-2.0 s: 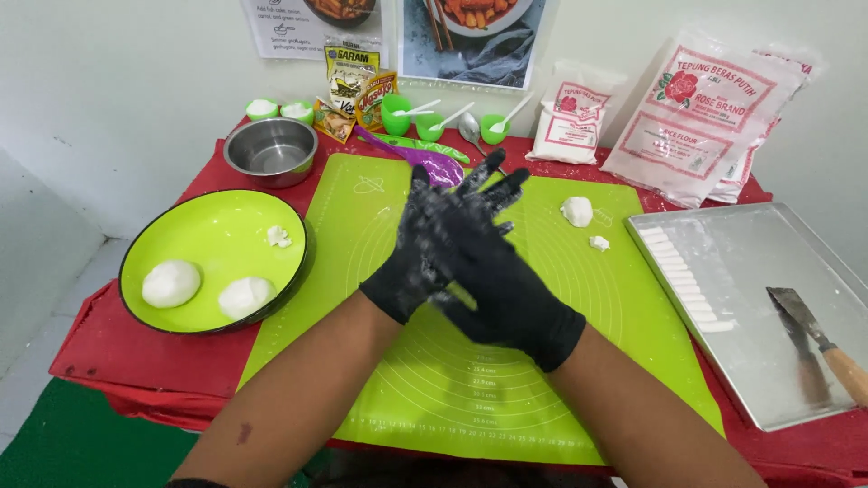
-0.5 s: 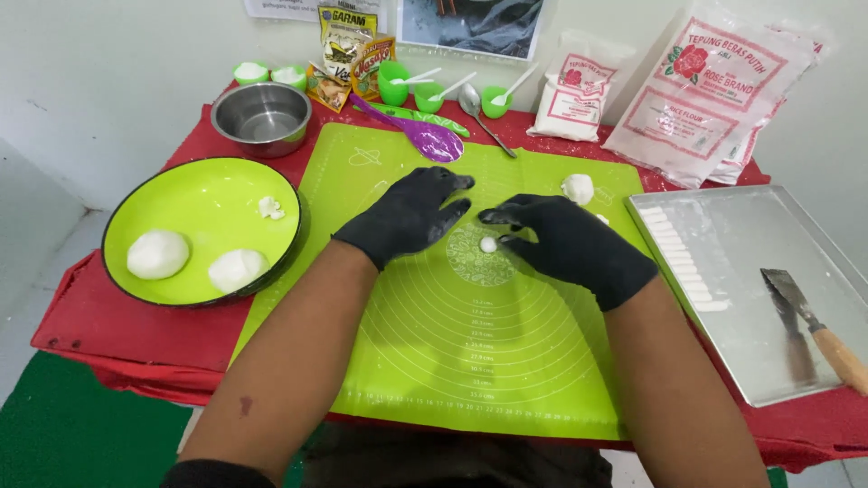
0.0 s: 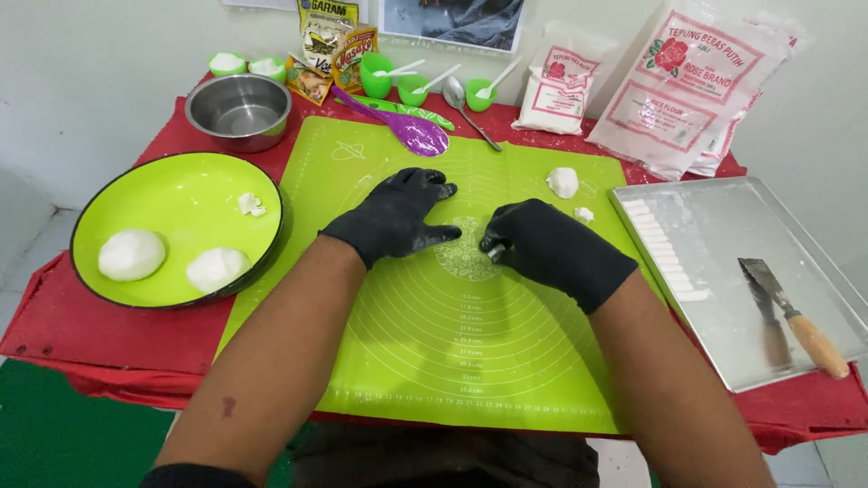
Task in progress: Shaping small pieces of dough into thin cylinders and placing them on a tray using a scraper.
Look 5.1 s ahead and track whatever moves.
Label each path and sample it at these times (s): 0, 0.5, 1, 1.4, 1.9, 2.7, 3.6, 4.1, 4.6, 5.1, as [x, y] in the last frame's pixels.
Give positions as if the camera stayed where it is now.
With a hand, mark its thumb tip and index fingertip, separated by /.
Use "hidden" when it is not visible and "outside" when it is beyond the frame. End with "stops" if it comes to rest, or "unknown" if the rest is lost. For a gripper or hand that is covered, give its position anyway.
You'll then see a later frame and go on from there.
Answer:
small white dough piece: [495, 252] [517, 262] [518, 295] [471, 282] [478, 281] hidden hidden [468, 257] [445, 242] [483, 272]
left hand: [458, 227]/[454, 189] [463, 233]/[453, 190] [462, 238]/[454, 188] [462, 238]/[454, 189] [461, 240]/[454, 188] [453, 236]/[450, 183] [415, 189]/[410, 166] stops
right hand: [494, 257]/[494, 249] [511, 275]/[513, 273] [508, 301]/[511, 291] [477, 288]/[467, 282] [482, 290]/[473, 277] [513, 348]/[499, 287] [488, 333]/[473, 263] [482, 330]/[469, 256] [448, 288]/[435, 219] [504, 355]/[486, 275]

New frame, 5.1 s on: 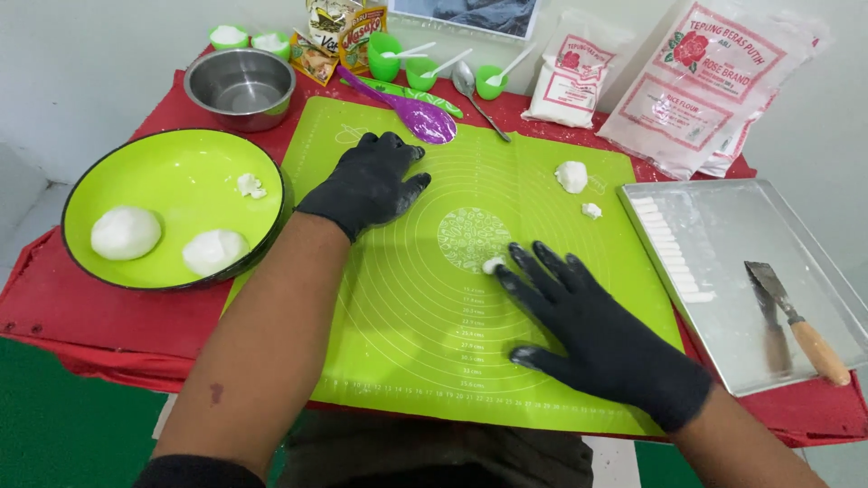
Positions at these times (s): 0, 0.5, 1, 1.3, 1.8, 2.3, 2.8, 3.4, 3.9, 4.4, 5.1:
small white dough piece: [492, 266] [454, 226] [502, 274] [482, 260] [488, 268] [494, 275] hidden hidden [496, 267] [491, 266] [461, 233]
right hand: [511, 351]/[495, 269] [436, 250]/[431, 186] [528, 357]/[509, 281] [480, 318]/[467, 239] [463, 294]/[454, 225] [511, 346]/[492, 270] [436, 279]/[427, 212] [524, 342]/[505, 277] [496, 277]/[495, 263] [501, 335]/[495, 267] [447, 265]/[448, 194]

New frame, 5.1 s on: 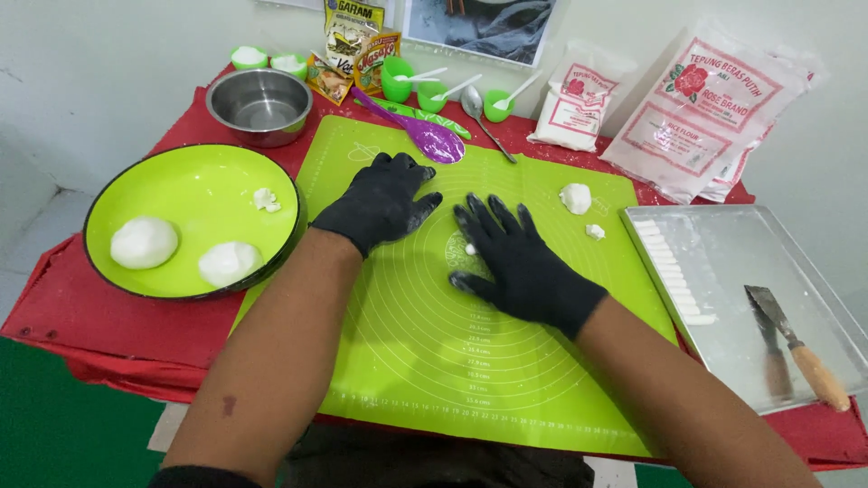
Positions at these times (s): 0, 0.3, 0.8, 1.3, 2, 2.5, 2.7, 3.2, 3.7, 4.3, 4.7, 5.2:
small white dough piece: [471, 249] [496, 282] [478, 258] [461, 243] [474, 255] [484, 264] [488, 268] [467, 253] [460, 241] [473, 255] [455, 228] [483, 268]
right hand: [457, 280]/[459, 212] [512, 356]/[501, 279] [467, 303]/[468, 234] [450, 280]/[448, 215] [458, 308]/[453, 234] [450, 294]/[451, 227] [492, 338]/[482, 268] [457, 297]/[452, 231] [457, 286]/[452, 221] [479, 318]/[470, 250] [436, 255]/[438, 192] [500, 344]/[494, 269]

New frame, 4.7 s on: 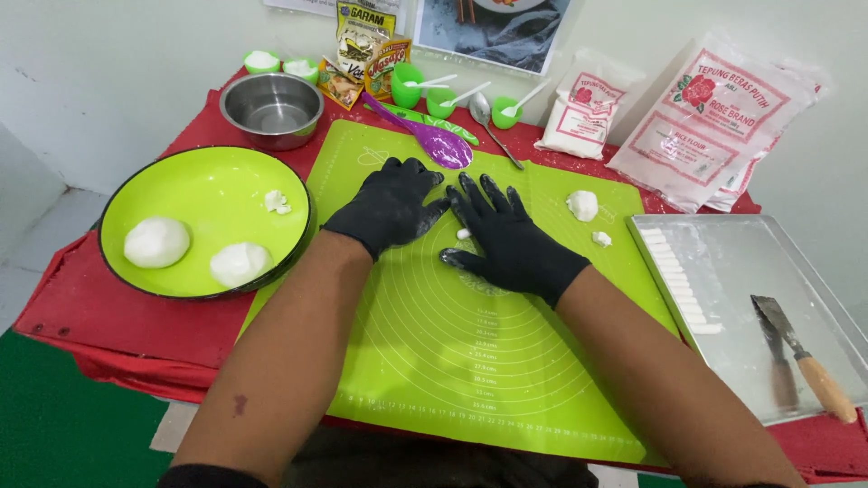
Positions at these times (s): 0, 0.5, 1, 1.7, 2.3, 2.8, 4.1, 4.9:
small white dough piece: [464, 233] [493, 273] [478, 253] [484, 267] [484, 261] [467, 230] [464, 230] [476, 257]
right hand: [445, 259]/[448, 197] [509, 349]/[504, 275] [471, 299]/[471, 231] [488, 333]/[489, 256] [480, 309]/[479, 234] [447, 253]/[457, 185] [446, 258]/[455, 191] [475, 319]/[472, 245]

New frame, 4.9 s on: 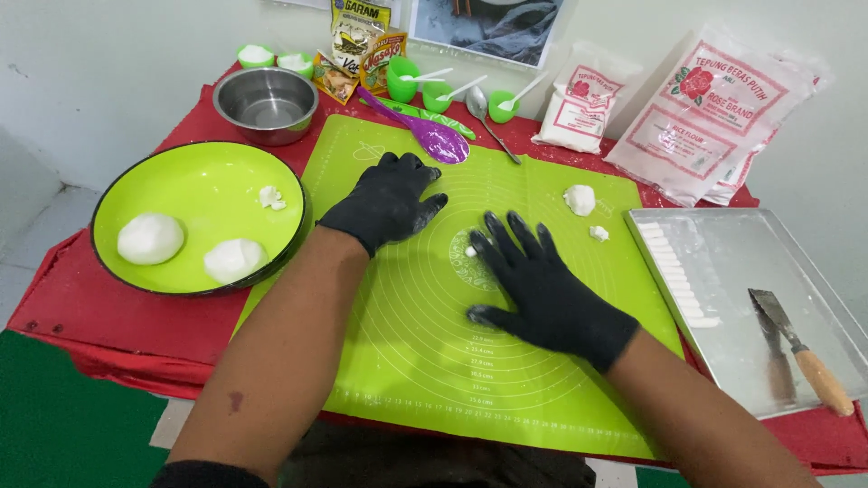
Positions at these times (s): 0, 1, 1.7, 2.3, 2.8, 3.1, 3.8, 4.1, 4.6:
small white dough piece: [472, 251] [491, 258] [490, 262] [489, 266] [458, 234] [482, 249] [486, 256] [463, 237] [486, 269]
right hand: [471, 313]/[468, 239] [485, 343]/[479, 261] [432, 283]/[439, 212] [495, 338]/[482, 261] [434, 261]/[438, 198] [458, 307]/[455, 239] [465, 325]/[459, 245] [444, 250]/[441, 193] [503, 350]/[492, 279]

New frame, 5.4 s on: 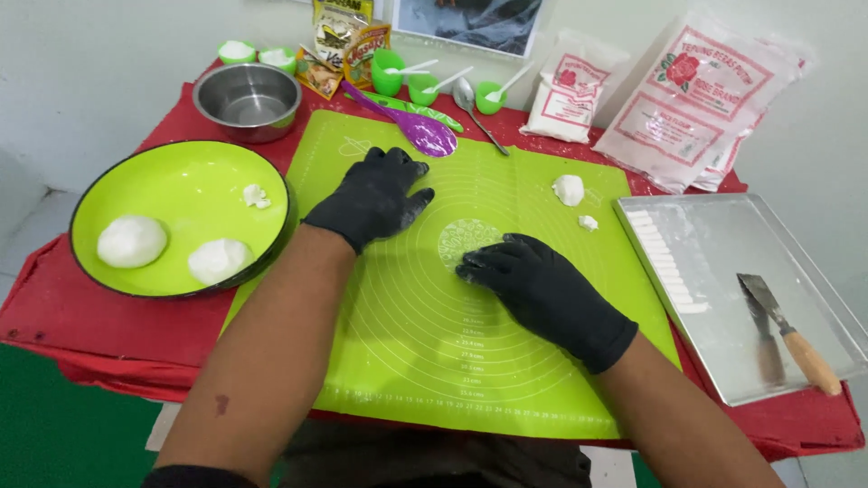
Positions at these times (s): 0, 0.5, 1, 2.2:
small white dough piece: [541, 232] [588, 211] [760, 306] [708, 325]
right hand: [485, 284]/[465, 270] [579, 227]/[599, 174] [761, 311]/[769, 288] [738, 335]/[737, 312]

